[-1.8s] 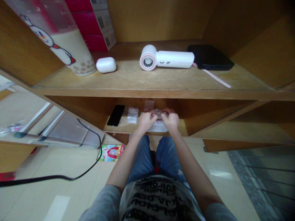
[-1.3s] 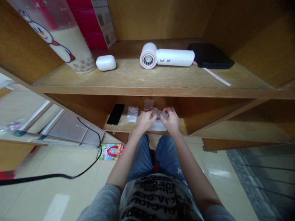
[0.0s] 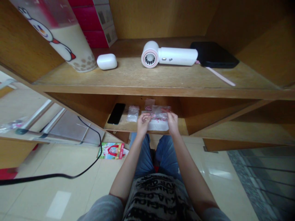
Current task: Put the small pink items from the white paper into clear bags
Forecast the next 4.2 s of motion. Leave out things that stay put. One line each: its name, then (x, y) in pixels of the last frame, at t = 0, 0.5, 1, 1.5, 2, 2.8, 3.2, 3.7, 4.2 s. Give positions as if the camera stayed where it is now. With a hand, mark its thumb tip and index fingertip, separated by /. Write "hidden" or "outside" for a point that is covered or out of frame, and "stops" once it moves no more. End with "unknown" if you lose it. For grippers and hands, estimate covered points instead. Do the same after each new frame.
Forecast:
small clear zip bag: (159, 112) (158, 111) (158, 111) (157, 112) (158, 114) (154, 114) (152, 111) (137, 113) (133, 112)
left hand: (151, 116)/(150, 115) (151, 114)/(152, 112) (152, 114)/(152, 112) (154, 112)/(154, 110) (153, 112)/(156, 110) (149, 112)/(149, 106) (144, 110)/(145, 107) (134, 113)/(135, 112) (131, 116)/(132, 114)
right hand: (166, 111)/(161, 111) (166, 109)/(160, 110) (166, 110)/(161, 110) (163, 111)/(160, 112) (163, 112)/(160, 116) (161, 113)/(160, 119) (164, 112)/(164, 118) (154, 114)/(155, 116) (154, 115)/(155, 115)

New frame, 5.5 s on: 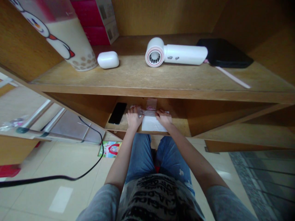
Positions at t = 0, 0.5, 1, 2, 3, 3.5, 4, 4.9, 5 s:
small clear zip bag: (152, 104) (152, 104) (152, 104) (152, 109) (157, 120) (158, 121) stops
left hand: (143, 115)/(136, 106) (141, 110)/(133, 107) (140, 111)/(133, 105) (141, 108)/(145, 111) (161, 123)/(162, 118) (159, 121)/(159, 122) (158, 122)/(158, 124) (152, 119)/(154, 119) (152, 119)/(155, 120)
right hand: (156, 113)/(157, 114) (156, 113)/(157, 114) (154, 108)/(154, 108) (162, 113)/(160, 113) (161, 119)/(160, 118) (160, 121)/(158, 122) (161, 122)/(160, 124) (166, 122)/(164, 123) (168, 121)/(166, 122)

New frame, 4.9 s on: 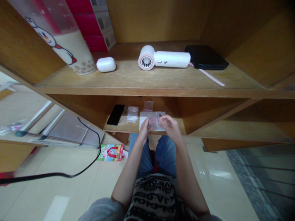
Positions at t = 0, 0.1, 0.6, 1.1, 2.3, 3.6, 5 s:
small clear zip bag: (154, 120) (156, 120) (155, 119) (154, 119) (153, 118) (148, 121) (133, 114)
left hand: (148, 118)/(151, 119) (149, 118)/(151, 119) (148, 118)/(146, 117) (148, 117)/(146, 117) (149, 119)/(146, 114) (144, 121)/(144, 116) (138, 122)/(128, 116)
right hand: (161, 120)/(160, 121) (162, 119)/(161, 120) (166, 116)/(164, 117) (160, 117)/(157, 119) (161, 116)/(157, 118) (158, 118)/(158, 121) (151, 117)/(151, 118)

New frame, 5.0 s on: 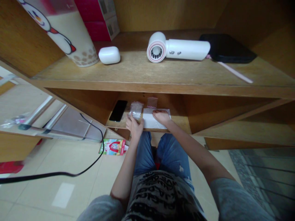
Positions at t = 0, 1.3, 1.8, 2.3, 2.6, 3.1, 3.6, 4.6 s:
pile of small pink items: hidden hidden hidden (165, 115) (166, 116) (167, 115) (164, 115) (159, 116)
left hand: (142, 119)/(131, 113) (141, 110)/(134, 104) (149, 110)/(143, 101) (168, 119)/(166, 112) (165, 119)/(164, 115) (169, 118)/(168, 116) (163, 118)/(163, 117) (154, 108)/(154, 107)
right hand: (154, 114)/(155, 115) (154, 114)/(155, 113) (155, 111)/(155, 111) (168, 109)/(169, 109) (168, 110)/(168, 111) (169, 110)/(167, 110) (168, 111)/(167, 111) (164, 114)/(162, 113)

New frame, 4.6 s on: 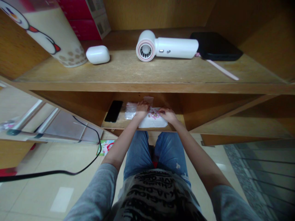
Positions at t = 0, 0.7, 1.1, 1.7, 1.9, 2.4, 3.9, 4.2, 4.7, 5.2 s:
small clear zip bag: (148, 101) (147, 101) (152, 104) (155, 111) (166, 112) (159, 115) (159, 117) (159, 115) (161, 114) (161, 114)
left hand: (149, 107)/(149, 107) (147, 103)/(149, 102) (143, 105)/(144, 104) (146, 107)/(145, 106) (155, 113)/(155, 113) (157, 117)/(159, 118) (151, 117)/(153, 118) (149, 116)/(151, 116) (150, 115)/(151, 112) (153, 119)/(154, 115)
right hand: (159, 113)/(157, 112) (156, 112)/(155, 112) (160, 103)/(158, 103) (164, 113)/(163, 115) (162, 115)/(162, 116) (158, 119)/(157, 120) (168, 115)/(168, 116) (169, 115)/(168, 116) (169, 112)/(163, 114) (169, 112)/(163, 112)

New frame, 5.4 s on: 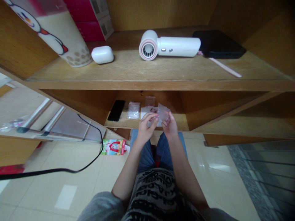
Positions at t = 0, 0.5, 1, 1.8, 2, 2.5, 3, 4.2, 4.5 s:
small clear zip bag: (163, 113) (159, 115) (156, 116) (151, 119) (148, 119) (141, 112) (133, 107) (133, 110) (133, 110)
left hand: (157, 119)/(159, 116) (153, 117)/(152, 113) (151, 117)/(153, 114) (147, 119)/(147, 113) (144, 119)/(145, 115) (135, 113)/(134, 108) (135, 112)/(128, 104) (150, 108)/(150, 105) (151, 107)/(151, 106)
right hand: (170, 111)/(164, 112) (165, 113)/(163, 118) (163, 114)/(161, 118) (157, 115)/(157, 122) (156, 115)/(157, 122) (158, 110)/(159, 117) (157, 109)/(158, 111) stops

